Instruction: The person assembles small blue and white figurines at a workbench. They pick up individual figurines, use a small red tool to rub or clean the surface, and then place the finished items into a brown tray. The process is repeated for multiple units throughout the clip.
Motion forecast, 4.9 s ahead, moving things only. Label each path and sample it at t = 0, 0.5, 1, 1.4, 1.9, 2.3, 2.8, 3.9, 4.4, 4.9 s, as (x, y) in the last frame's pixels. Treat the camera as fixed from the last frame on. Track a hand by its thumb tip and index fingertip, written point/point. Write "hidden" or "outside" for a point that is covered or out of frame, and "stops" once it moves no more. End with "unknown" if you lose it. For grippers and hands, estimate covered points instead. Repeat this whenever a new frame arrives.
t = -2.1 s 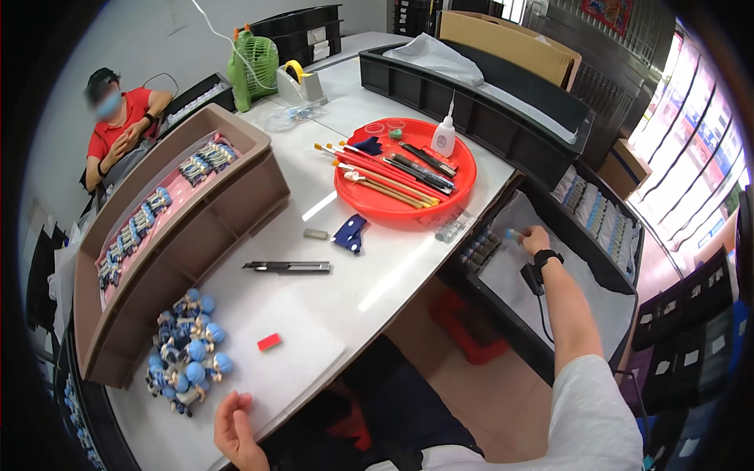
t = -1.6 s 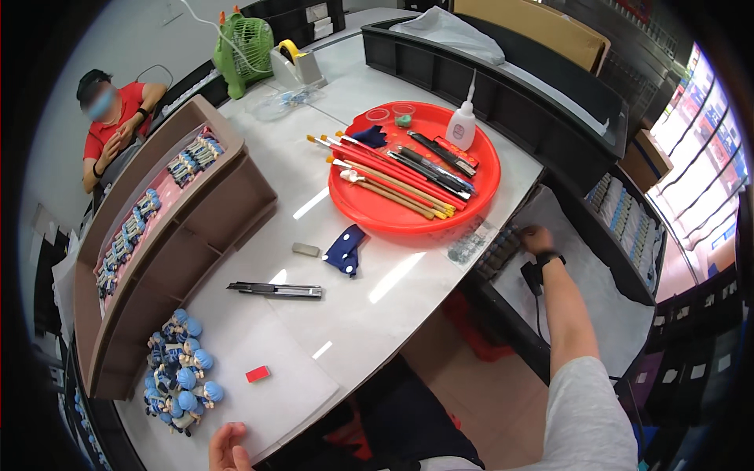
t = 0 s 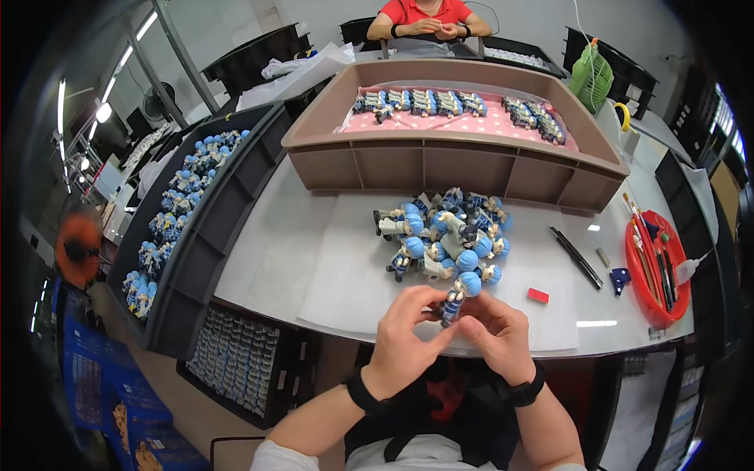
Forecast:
blue-haired figurine: (459, 297) (459, 302) (452, 303) (449, 301) (444, 305) (455, 310) (460, 326) stops
small red eraser block: (537, 296) (537, 296) (537, 296) (537, 296) (537, 296) (530, 304) (521, 316) (486, 313) stops
left hand: (453, 324)/(447, 292) (446, 298)/(451, 278) (434, 298)/(444, 282) (439, 305)/(436, 273) (444, 313)/(441, 280) (455, 324)/(454, 286) (462, 346)/(461, 315) (470, 347)/(467, 323) stops
right hand: (460, 322)/(460, 287) (466, 322)/(468, 278) (452, 332)/(465, 292) (455, 327)/(471, 285) (459, 327)/(471, 289) (542, 319)/(544, 295) (522, 322)/(523, 307) (488, 318)/(491, 295) stops

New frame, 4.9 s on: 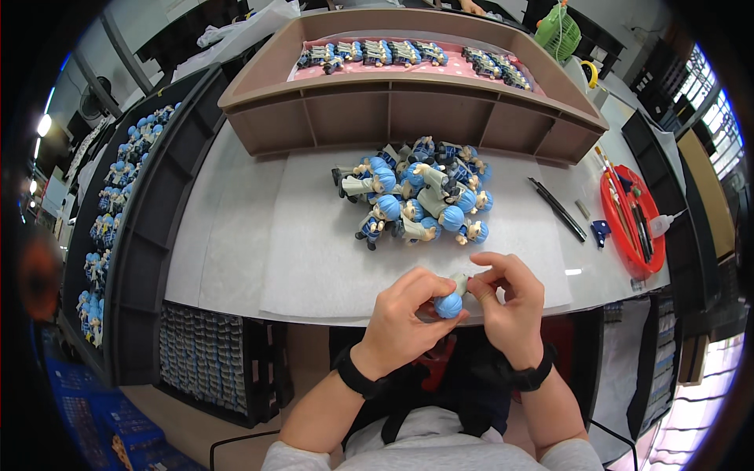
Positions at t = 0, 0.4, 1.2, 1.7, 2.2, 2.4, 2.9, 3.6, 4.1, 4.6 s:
blue-haired figurine: (452, 298) (453, 297) (497, 302) (640, 326) hidden hidden hidden hidden hidden hidden
small red eraser block: (470, 280) (492, 266) (508, 257) stops
left hand: (463, 315)/(454, 290) (463, 317)/(453, 291) (437, 314)/(430, 257) outside outside outside outside outside outside outside
right hand: (479, 280)/(482, 255) (494, 269)/(497, 246) (522, 304)/(510, 292) (643, 330)/(642, 329) (617, 318)/(617, 318) (618, 315)/(619, 316) (652, 313)/(658, 307) (544, 255)/(546, 243) (548, 250)/(548, 241) (549, 250)/(549, 241)

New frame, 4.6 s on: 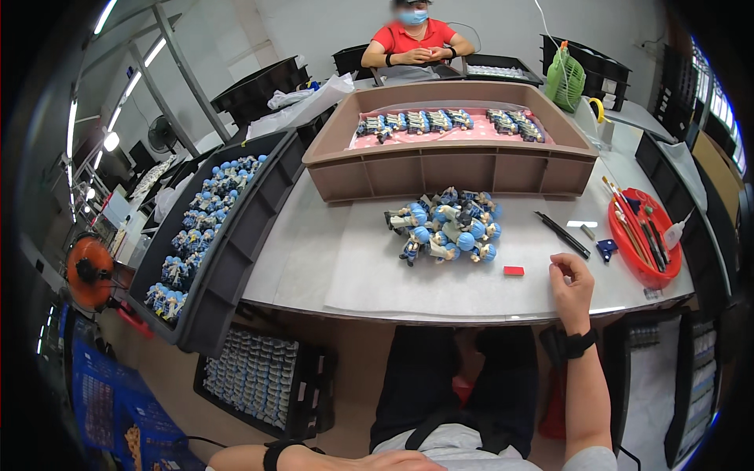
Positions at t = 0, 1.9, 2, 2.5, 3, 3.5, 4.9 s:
blue-haired figurine: (413, 245) (470, 290) (470, 289) (468, 286) (470, 287) (469, 286) (684, 327)
left hand: outside (454, 277)/(463, 258) (453, 276)/(461, 256) (451, 279)/(449, 255) (451, 279)/(450, 258) (448, 277)/(454, 262) (424, 293)/(427, 278)
right hand: (556, 267)/(555, 259) (492, 298)/(485, 283) (482, 301)/(473, 285) (474, 301)/(480, 269) (475, 302)/(481, 269) (471, 301)/(484, 268) (684, 338)/(684, 336)

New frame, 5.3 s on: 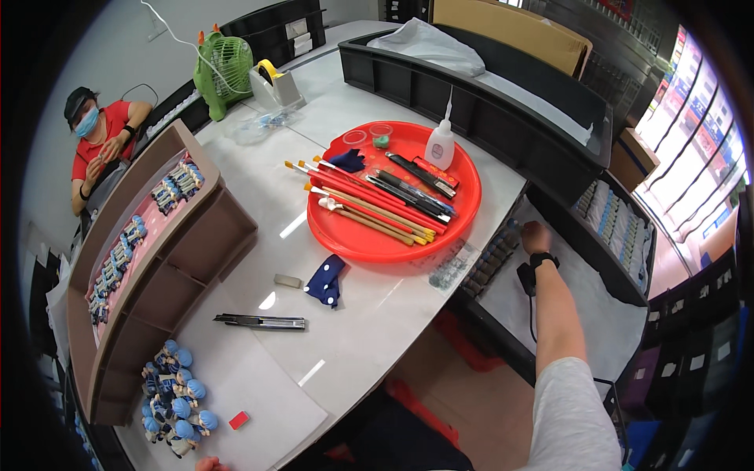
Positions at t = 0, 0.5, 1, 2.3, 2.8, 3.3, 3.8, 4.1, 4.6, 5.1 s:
blue-haired figurine: hidden hidden hidden (215, 451) (213, 448) (217, 447) (215, 452) (213, 454) (519, 239) hidden
left hand: outside/(211, 459) (234, 468)/(222, 453) outside/(202, 461) (196, 460)/(194, 435) (209, 460)/(192, 438) (208, 453)/(202, 432) (216, 466)/(188, 447) (222, 466)/(190, 443) (230, 460)/(215, 450) (231, 462)/(221, 452)
right hand: (522, 229)/(525, 225) (529, 231)/(530, 224) (536, 196)/(536, 178) (227, 456)/(211, 438) (233, 463)/(205, 428) outside/(207, 433) (235, 469)/(211, 434) (227, 462)/(210, 446) (529, 243)/(530, 234) (527, 226)/(528, 221)

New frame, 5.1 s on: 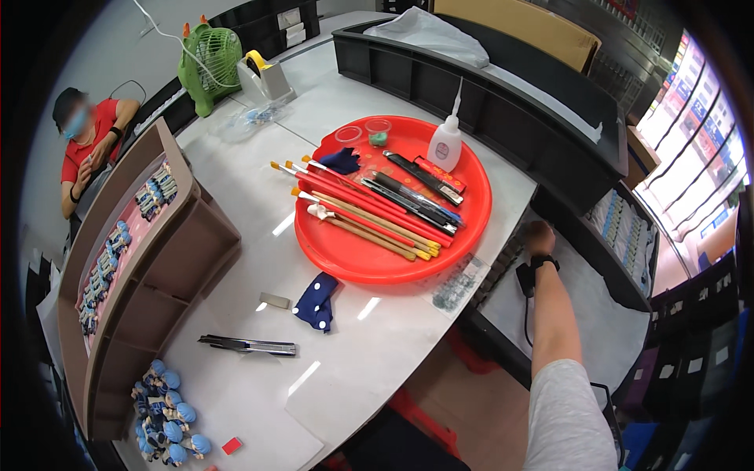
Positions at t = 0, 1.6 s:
right hand: (529, 228)/(530, 223) outside/(201, 465)

